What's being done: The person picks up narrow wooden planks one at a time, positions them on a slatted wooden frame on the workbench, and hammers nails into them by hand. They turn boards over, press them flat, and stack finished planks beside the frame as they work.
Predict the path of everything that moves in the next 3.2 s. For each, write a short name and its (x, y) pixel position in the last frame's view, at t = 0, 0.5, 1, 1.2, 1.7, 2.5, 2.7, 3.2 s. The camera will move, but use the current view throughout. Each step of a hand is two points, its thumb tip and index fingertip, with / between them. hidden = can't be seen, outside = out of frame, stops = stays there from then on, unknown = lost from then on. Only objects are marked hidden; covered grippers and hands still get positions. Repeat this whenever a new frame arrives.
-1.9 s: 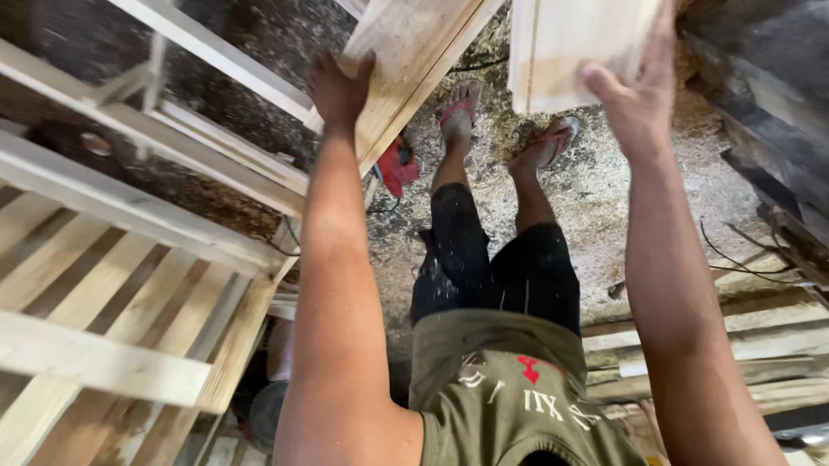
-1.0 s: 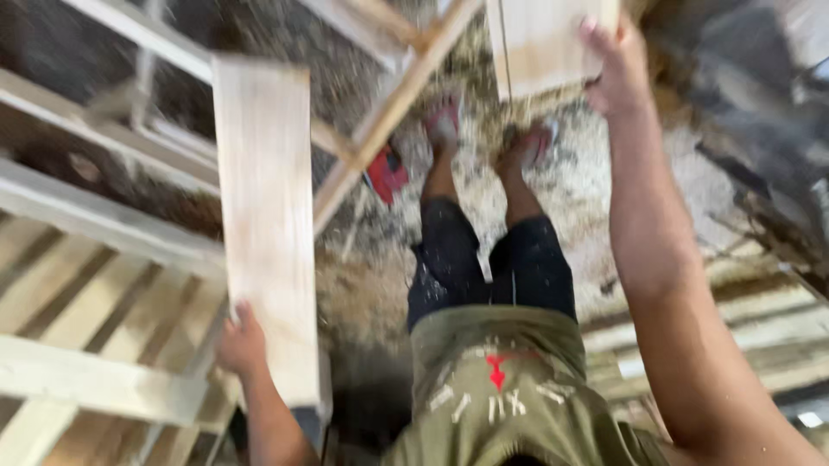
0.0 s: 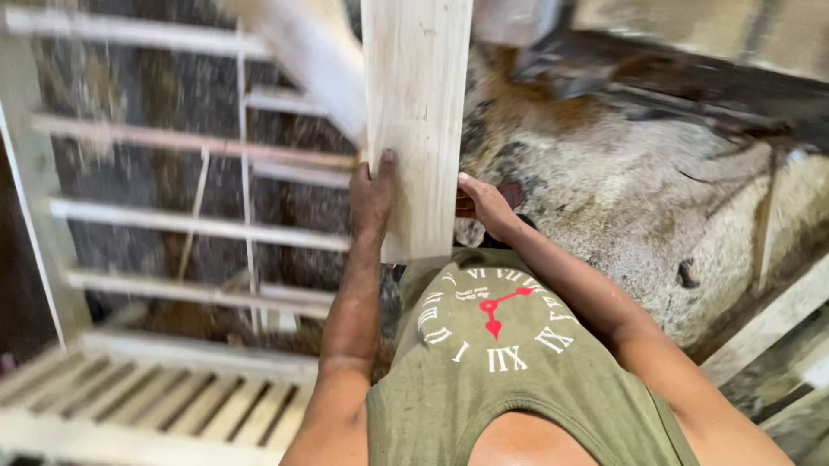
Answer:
pale wooden plank: (414, 97) (619, 65) (693, 64) (680, 52) (624, 49) (731, 98) (758, 110) (722, 114)
left hand: (389, 157)/(386, 169) (587, 147)/(566, 125) (647, 153)/(630, 114) (636, 106)/(593, 64) (569, 82)/(553, 43) unknown
right hand: (462, 174)/(446, 187) (616, 140)/(596, 140) (701, 147)/(719, 112) (687, 179)/(705, 122) (604, 178)/(627, 140) outside (726, 177)/(715, 160) (711, 224)/(682, 240)

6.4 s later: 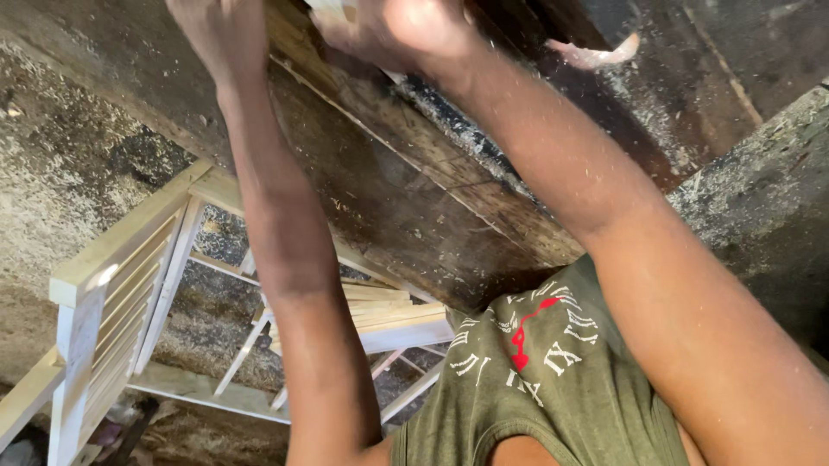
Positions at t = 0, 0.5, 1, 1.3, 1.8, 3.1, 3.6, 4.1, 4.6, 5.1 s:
pale wooden plank: hidden hidden (285, 48) (378, 155) (360, 197) (428, 233) (435, 230) (561, 137) (631, 182) (631, 182)
dark-handled hammer: hidden hidden hidden hidden hidden hidden hidden outside (823, 121) (513, 90)

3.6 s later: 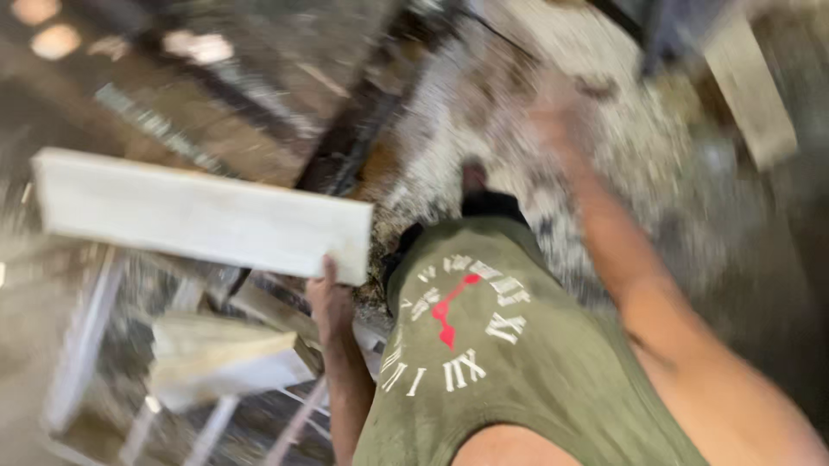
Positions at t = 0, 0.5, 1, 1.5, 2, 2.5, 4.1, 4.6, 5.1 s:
pale wooden plank: (205, 216) (295, 135) (269, 134) (269, 134) (269, 134) (269, 134) (269, 134) (269, 134) (299, 145)
dark-handled hammer: hidden outside (357, 64) (181, 79) (107, 142) (184, 57) hidden hidden hidden
left hand: (326, 258)/(344, 260) (423, 89)/(437, 87) (344, 92)/(369, 70) (134, 50)/(169, 62) (93, 130)/(125, 133) (151, 45)/(180, 48) unknown
right hand: (518, 99)/(569, 69) (639, 2)/outside (398, 131)/(385, 128) (232, 65)/(224, 11) (217, 40)/outside (198, 42)/(197, 8) (198, 43)/(198, 10) (224, 57)/(214, 19) (394, 78)/(432, 17)

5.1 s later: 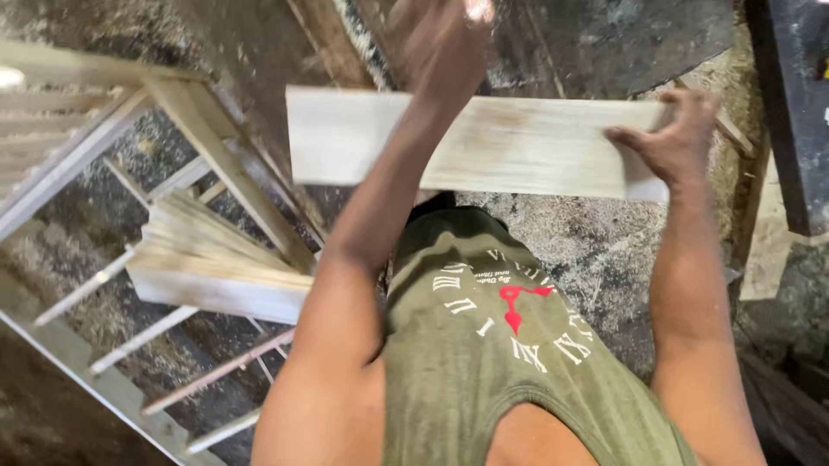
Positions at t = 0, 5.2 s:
pale wooden plank: (482, 144) outside
right hand: (605, 135)/(664, 100) outside

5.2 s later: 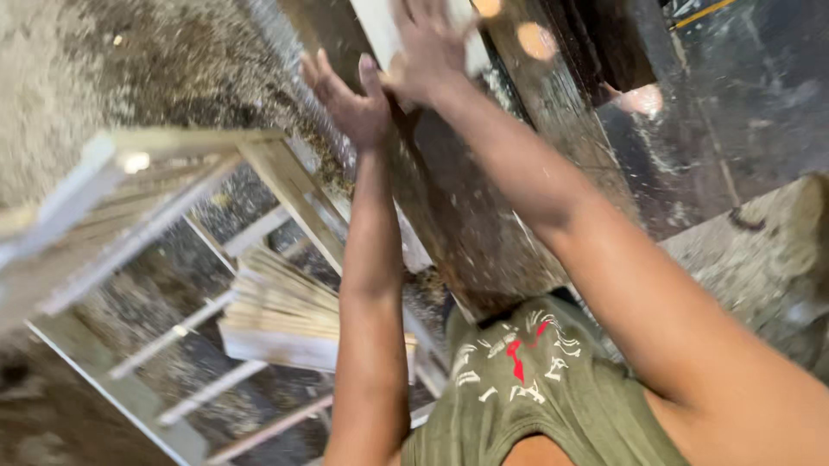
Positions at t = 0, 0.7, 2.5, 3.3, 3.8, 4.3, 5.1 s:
pale wooden plank: (395, 19) (539, 248) (454, 199) (457, 203) (467, 206) (447, 196) (466, 203)
dark-handled hammer: hidden hidden (585, 116) (573, 129) (547, 109) (521, 89) hidden
left hand: (365, 56)/(315, 47) (577, 315)/(522, 304) (597, 63)/(580, 76) (552, 89)/(565, 105) unknown
right hand: (377, 74)/outside (602, 255)/(581, 252) (568, 282)/(566, 277) (556, 283)/(565, 278) (554, 288)/(560, 278) (555, 291)/(562, 287) (573, 302)/(587, 263)

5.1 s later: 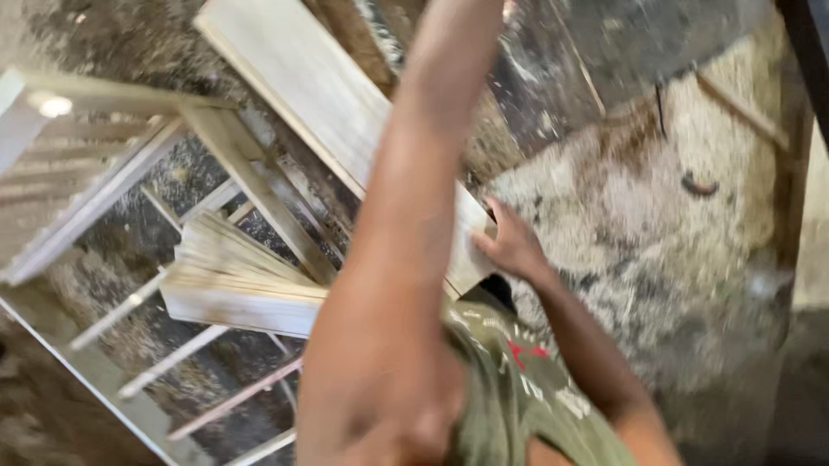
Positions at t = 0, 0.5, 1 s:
pale wooden plank: (356, 129) (383, 143) (480, 160)
left hand: outside (394, 46)/(332, 10) (488, 126)/(427, 87)
right hand: (468, 232)/(486, 195) (478, 197)/(490, 204) (517, 252)/(508, 237)

